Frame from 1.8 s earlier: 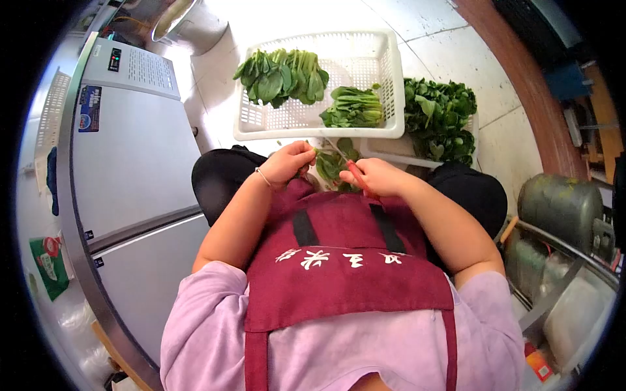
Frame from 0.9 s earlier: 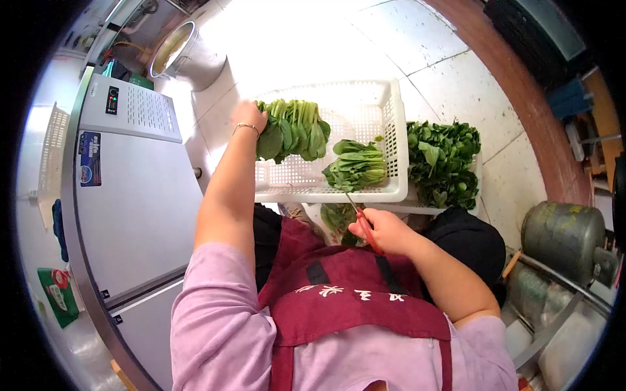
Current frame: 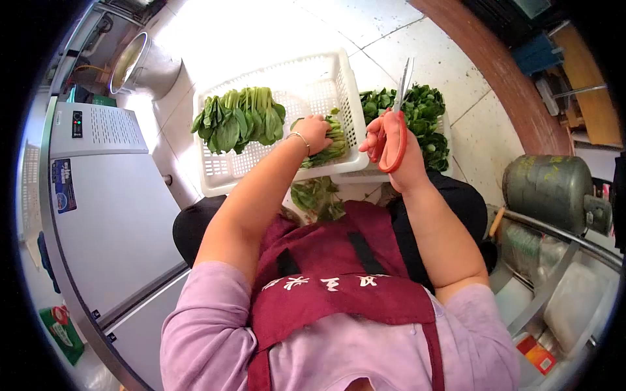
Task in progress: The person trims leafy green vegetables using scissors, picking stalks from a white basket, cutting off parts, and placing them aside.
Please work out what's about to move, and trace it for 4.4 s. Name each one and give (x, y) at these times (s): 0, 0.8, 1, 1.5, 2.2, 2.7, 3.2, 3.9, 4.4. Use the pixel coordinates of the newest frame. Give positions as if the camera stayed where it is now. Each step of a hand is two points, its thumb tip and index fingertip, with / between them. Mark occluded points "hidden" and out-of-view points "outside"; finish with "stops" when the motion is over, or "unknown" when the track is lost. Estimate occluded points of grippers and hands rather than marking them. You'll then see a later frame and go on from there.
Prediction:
red-handled scissors: (397, 117) (378, 131) (362, 142) (350, 154) (347, 164) (344, 162) (331, 191) (327, 202) (321, 208)
bok choy stalk: (315, 132) (280, 154) (289, 195) (323, 225) (313, 231) (306, 225) (279, 211) (280, 212) (278, 221)
left hand: (328, 138)/(326, 130) (264, 126)/(278, 124) (284, 154)/(296, 153) (326, 183)/(326, 183) (320, 188)/(331, 184) (315, 186)/(325, 184) (282, 175)/(295, 173) (288, 178)/(294, 184) (286, 187)/(295, 194)
right hand: (389, 113)/(370, 131) (368, 129)/(357, 147) (346, 151)/(345, 162) (335, 175)/(338, 176) (331, 191)/(337, 190) (338, 189)/(338, 185) (331, 217)/(336, 215) (314, 219)/(338, 214) (308, 221)/(329, 223)

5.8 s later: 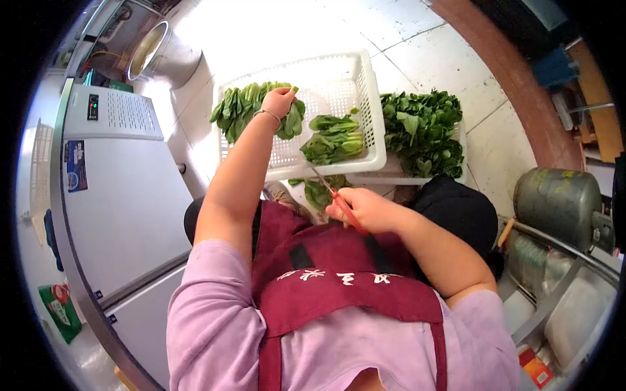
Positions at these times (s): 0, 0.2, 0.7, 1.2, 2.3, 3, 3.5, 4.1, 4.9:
red-handled scissors: (336, 196) (349, 181) (352, 173) (348, 180) (345, 185) (346, 185) (352, 170) (349, 176) (352, 184)
bok choy stalk: (290, 109) (294, 105) (299, 100) stops
bok choy stalk: hidden hidden hidden hidden hidden (345, 126) (310, 115) (319, 175) (296, 161)
left hand: (293, 92)/(296, 96) (299, 84)/(294, 86) (312, 84)/(305, 81) (355, 131)/(345, 118) (334, 187)/(342, 177) (355, 129)/(351, 121) (297, 106)/(293, 104) (304, 152)/(304, 159) (269, 141)/(280, 142)
right hand: (326, 212)/(340, 213) (339, 199)/(348, 202) (342, 185)/(350, 191) (338, 195)/(347, 197) (335, 201)/(341, 206) (336, 200)/(340, 201) (341, 184)/(341, 192) (332, 196)/(337, 192) (341, 201)/(343, 196)

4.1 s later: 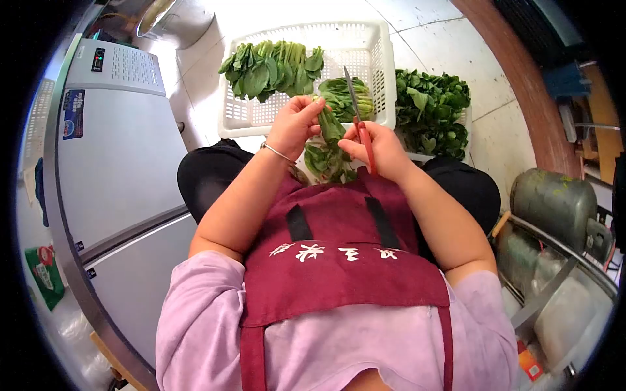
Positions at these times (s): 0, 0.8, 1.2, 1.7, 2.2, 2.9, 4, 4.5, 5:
red-handled scissors: (362, 127) (365, 133) (358, 137) (354, 149) (345, 157) (339, 166) (355, 136) (354, 132) (359, 134)
bok choy stalk: (330, 124) (307, 110) (303, 119) (311, 141) (313, 137) (311, 145) (308, 57) hidden hidden
bok choy stalk: hidden hidden hidden hidden hidden hidden hidden (355, 89) (331, 67)
left hand: (318, 100)/(316, 107) (282, 87)/(294, 89) (292, 89)/(307, 89) (322, 118)/(325, 116) (322, 137)/(315, 129) (318, 147)/(309, 139) (318, 47)/(311, 41) (358, 87)/(357, 82) (333, 53)/(336, 54)
right hand: (343, 145)/(347, 142) (353, 149)/(354, 145) (346, 147)/(354, 148) (339, 161)/(356, 166) (330, 160)/(349, 181) (325, 170)/(344, 190) (346, 141)/(355, 148) (346, 141)/(355, 146) (350, 137)/(357, 145)

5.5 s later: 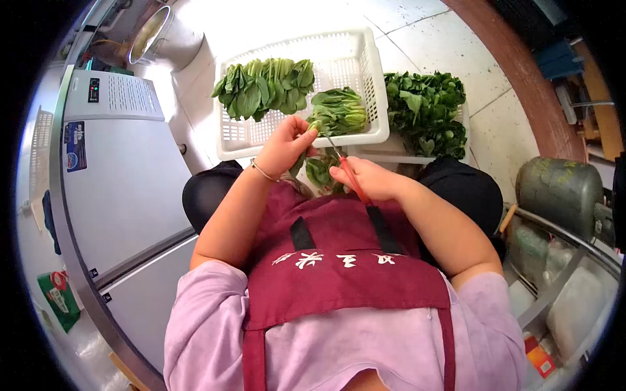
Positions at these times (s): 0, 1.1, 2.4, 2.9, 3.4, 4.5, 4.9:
red-handled scissors: (345, 164) (337, 173) (347, 145) (355, 134) (349, 144) (334, 176) (335, 161)
bok choy stalk: (303, 149) (281, 167) hidden hidden hidden hidden hidden
bok choy stalk: hidden hidden (345, 99) (314, 95) (292, 131) (290, 160) (248, 77)
left hand: (312, 128)/(312, 132) (296, 159)/(292, 158) (352, 98)/(357, 92) (311, 76)/(321, 73) (289, 110)/(309, 107) (299, 157)/(296, 156) (261, 63)/(253, 60)
right hand: (331, 167)/(343, 176) (325, 182)/(345, 193) (337, 153)/(344, 161) (342, 141)/(343, 156) (336, 150)/(343, 162) (324, 180)/(345, 201) (324, 166)/(338, 183)

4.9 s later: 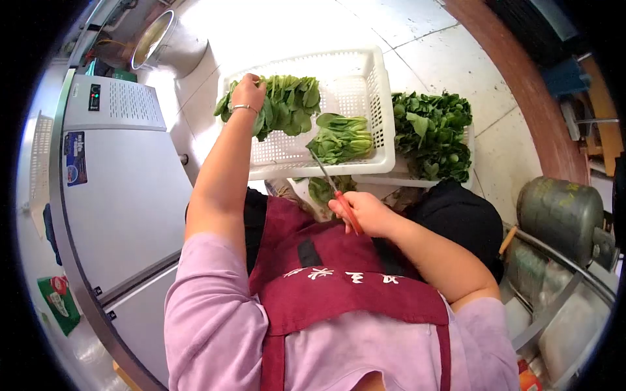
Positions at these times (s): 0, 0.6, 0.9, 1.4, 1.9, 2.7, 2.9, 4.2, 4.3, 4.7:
red-handled scissors: (339, 196) (342, 188) (343, 189) (338, 210) (352, 195) (371, 170) (353, 178) (338, 219) (340, 210) (349, 190)
bok choy stalk: hidden hidden hidden hidden (348, 121) (312, 136) (306, 169) (295, 226) (297, 220) (297, 179)
left hand: (265, 82)/(257, 78) (315, 114)/(319, 113) (319, 112)/(321, 109) (326, 174)/(325, 171) (355, 118)/(357, 111) (287, 108)/(303, 108) (300, 138)/(308, 141) (307, 195)/(311, 201) (299, 189)/(311, 190) (286, 156)/(298, 144)
right hand: (329, 203)/(342, 218) (332, 196)/(344, 211) (331, 199)/(344, 211) (328, 225)/(340, 229) (343, 211)/(349, 214) (356, 180)/(353, 190) (342, 190)/(346, 198) (327, 229)/(350, 238) (329, 219)/(346, 229) (338, 198)/(343, 212)

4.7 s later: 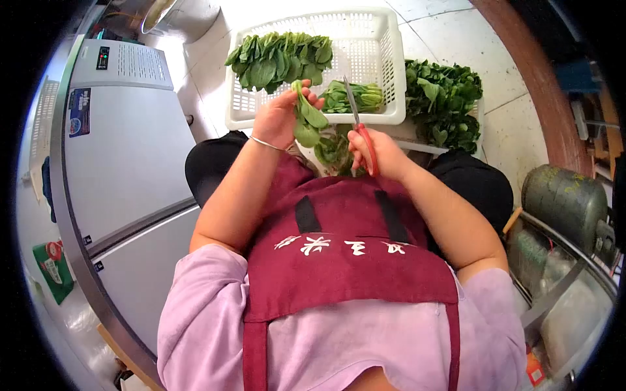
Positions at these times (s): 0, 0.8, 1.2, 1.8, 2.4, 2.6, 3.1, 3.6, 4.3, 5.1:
red-handled scissors: (360, 128) (358, 126) (362, 124) (361, 131) (367, 121) (358, 131) (351, 136) (354, 136) (374, 120) (376, 114)
bok choy stalk: (307, 115) (252, 53) hidden hidden hidden hidden hidden hidden hidden hidden
bok choy stalk: hidden hidden hidden (363, 89) (312, 72) (308, 93) (308, 102) (315, 97) (334, 141) (340, 155)
left hand: (297, 90)/(310, 82) (266, 43)/(260, 36) (361, 78)/(359, 70) (372, 99)/(367, 88) (315, 56)/(318, 56) (312, 88)/(313, 75) (310, 110)/(312, 84) (304, 105)/(320, 84) (335, 133)/(356, 124) (350, 140)/(356, 133)
right hand: (348, 133)/(352, 152) (346, 132)/(354, 146) (347, 136)/(356, 140) (351, 139)/(359, 141) (353, 129)/(354, 137) (346, 138)/(354, 148) (344, 143)/(346, 162) (353, 132)/(347, 165) (361, 131)/(365, 119) (357, 134)/(358, 121)

